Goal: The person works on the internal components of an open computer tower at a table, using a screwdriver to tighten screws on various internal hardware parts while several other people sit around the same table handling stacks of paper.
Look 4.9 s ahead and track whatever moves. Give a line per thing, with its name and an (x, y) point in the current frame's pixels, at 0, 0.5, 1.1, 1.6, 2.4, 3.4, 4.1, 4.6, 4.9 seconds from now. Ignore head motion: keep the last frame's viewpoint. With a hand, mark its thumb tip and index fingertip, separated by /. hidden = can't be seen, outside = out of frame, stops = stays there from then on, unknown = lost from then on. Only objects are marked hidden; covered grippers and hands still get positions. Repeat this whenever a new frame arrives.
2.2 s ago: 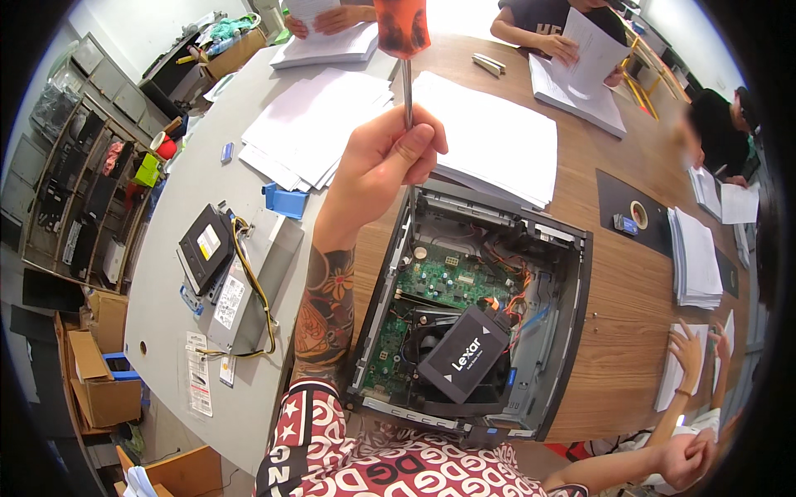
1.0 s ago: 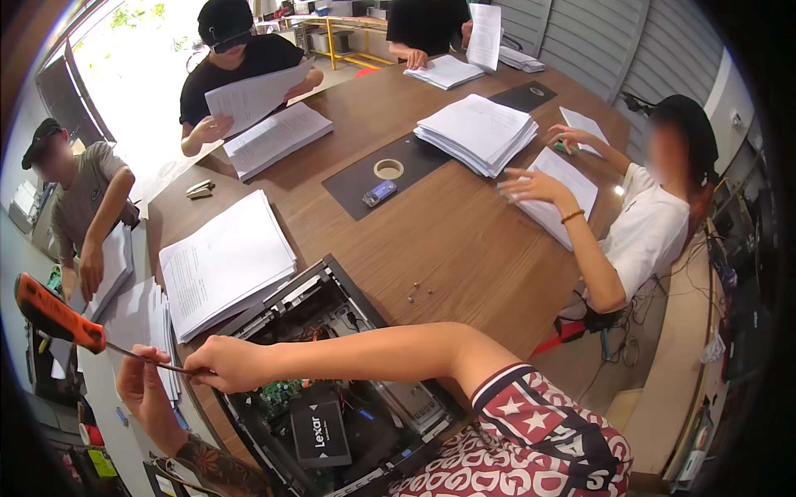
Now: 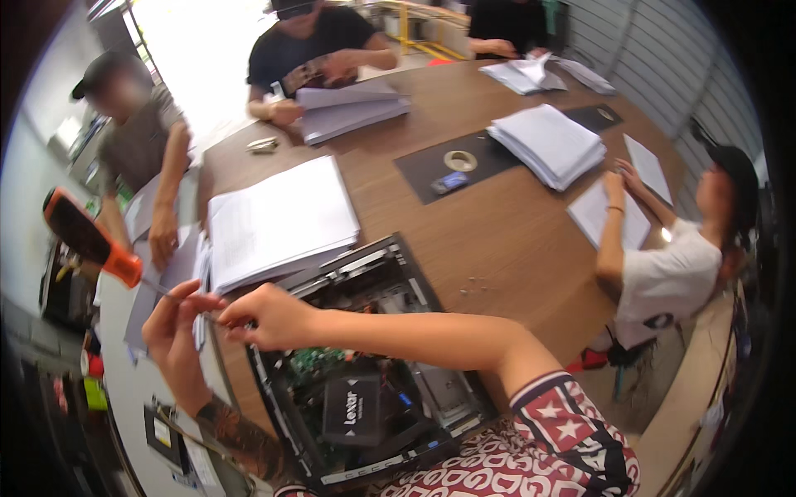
orange and black screwdriver: (129, 272) (123, 270) (120, 301) (116, 305) (112, 285) (136, 281) (136, 298) (170, 263) (153, 259)
left hand: (189, 298)/(197, 286) (183, 298)/(186, 289) (170, 321)/(174, 314) (173, 321)/(178, 293) (179, 314)/(183, 304) (208, 323)/(189, 318) (203, 332)/(197, 291) (207, 325)/(204, 309) (205, 318)/(205, 307)
right hand: (234, 338)/(225, 323) (225, 339)/(227, 327) (229, 350)/(224, 348) (227, 349)/(222, 345) (227, 347)/(224, 341) (235, 342)/(218, 331) (237, 345)/(222, 337) (235, 348)/(235, 330) (233, 342)/(222, 331)

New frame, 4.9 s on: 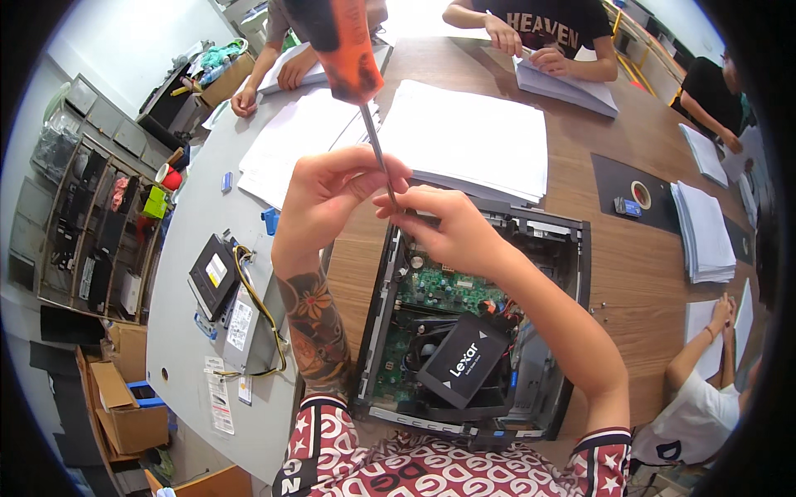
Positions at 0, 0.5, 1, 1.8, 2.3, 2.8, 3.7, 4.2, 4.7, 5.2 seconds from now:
orange and black screwdriver: (358, 92) (354, 94) (355, 97) (363, 88) (359, 84) (360, 111) (403, 59) (359, 99) (371, 132) (387, 173)
left hand: (391, 184)/(398, 173) (391, 183)/(400, 172) (392, 186)/(399, 169) (397, 173)/(385, 171) (421, 81)/(375, 57) outside/(367, 29) (485, 8)/(444, 15) outside outside/(369, 6) outside/(380, 1)
right hand: (391, 224)/(384, 207) (385, 224)/(391, 204) (387, 224)/(390, 213) (395, 222)/(386, 213) (394, 219)/(390, 211) (392, 224)/(390, 214) (398, 222)/(407, 217) (394, 222)/(386, 212) (398, 221)/(390, 214) (397, 224)/(395, 219)

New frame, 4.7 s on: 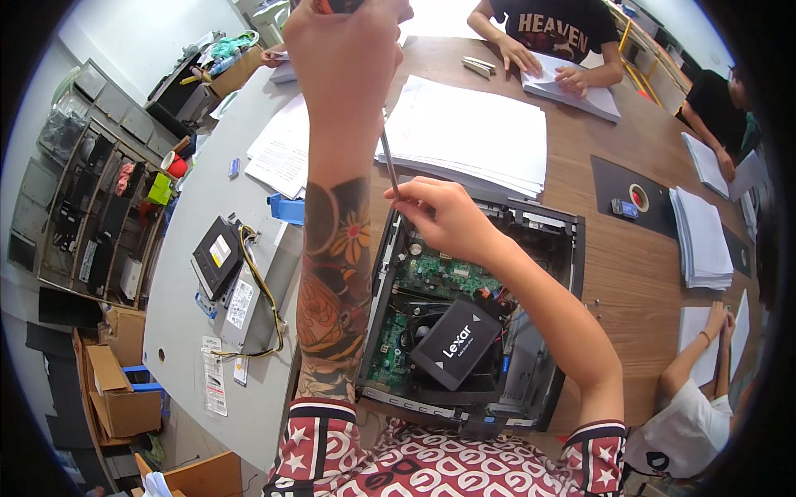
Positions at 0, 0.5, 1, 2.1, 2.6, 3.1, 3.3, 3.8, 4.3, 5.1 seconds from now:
orange and black screwdriver: (381, 118) (393, 156) (389, 79) (381, 79) (382, 76) (386, 78) (362, 67) (366, 85) (382, 81) (393, 70)
left hand: outside/(386, 3) outside outside (386, 54)/(356, 8) (386, 59)/(387, 22) (392, 73)/(383, 14) (399, 75)/(375, 14) (374, 158)/(390, 140) (412, 172)/(400, 149) (408, 184)/(411, 167)

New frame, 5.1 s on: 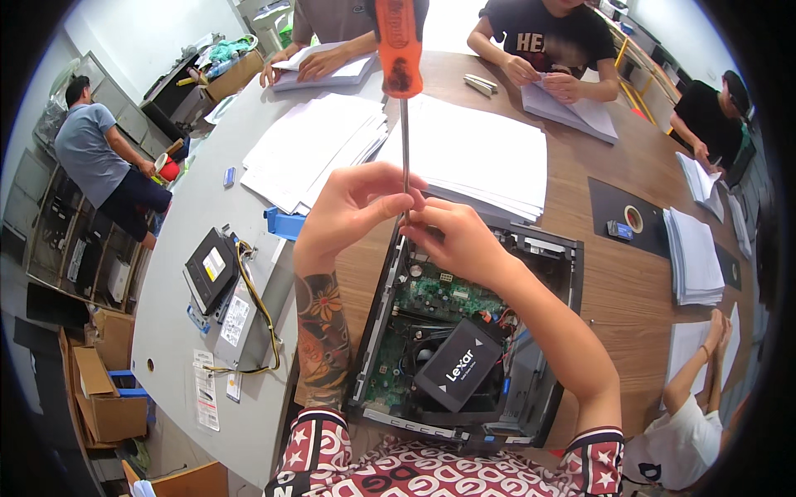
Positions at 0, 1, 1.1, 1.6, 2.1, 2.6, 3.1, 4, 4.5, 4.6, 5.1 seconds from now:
orange and black screwdriver: (402, 89) (411, 108) (404, 110) (383, 121) (427, 117) (414, 100) (456, 51) (615, 178) (599, 164) stops
left hand: (414, 209)/(416, 191) (412, 211)/(410, 197) (413, 201)/(409, 186) (411, 216)/(406, 194) (417, 220)/(422, 205) (430, 203)/(426, 185) (410, 188)/(420, 168) (376, 179)/(391, 167) (384, 199)/(393, 185) stops
right hand: (405, 235)/(410, 224) (405, 241)/(407, 228) (405, 241)/(406, 228) (403, 246)/(402, 229) (404, 242)/(403, 230) (408, 237)/(408, 228) (424, 215)/(424, 208) (489, 168)/(484, 166) stops

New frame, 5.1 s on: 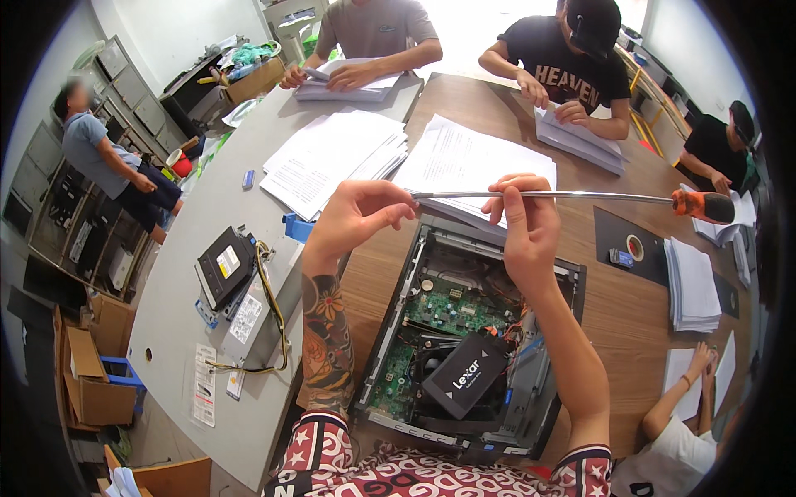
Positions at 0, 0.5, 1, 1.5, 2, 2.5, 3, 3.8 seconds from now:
orange and black screwdriver: (604, 196) (598, 196) (585, 199) (588, 201) (599, 201) (602, 202) (609, 202) (637, 148)
left hand: (408, 211)/(415, 204) (401, 204)/(404, 201) (407, 199)/(406, 198) (410, 194)/(411, 193) (399, 199)/(401, 202) (398, 198)/(399, 202) (400, 203)/(405, 201) (402, 192)/(417, 173)
right hand: (508, 192)/(503, 188) (500, 192)/(495, 188) (515, 193)/(506, 192) (514, 193)/(506, 194) (504, 194)/(499, 192) (498, 196)/(495, 194) (496, 199)/(494, 197) (492, 212)/(493, 212)

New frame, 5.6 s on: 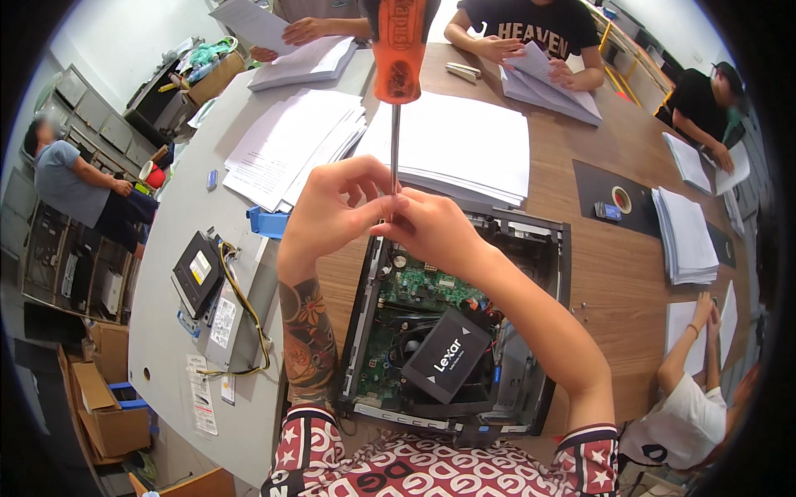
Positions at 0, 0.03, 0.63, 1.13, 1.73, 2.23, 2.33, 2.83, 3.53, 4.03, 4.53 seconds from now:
orange and black screwdriver: (397, 94) (398, 94) (369, 79) (363, 75) (360, 89) (363, 98) (366, 96) (380, 92) (351, 97) (356, 106) (397, 87)
left hand: (396, 202)/(388, 196) (394, 201)/(387, 195) (392, 189)/(389, 176) (381, 183)/(386, 171) (385, 194)/(386, 186) (388, 199)/(386, 189) (389, 198)/(386, 189) (390, 194)/(384, 191) (390, 202)/(386, 189) (389, 203)/(381, 197) (395, 195)/(396, 173)

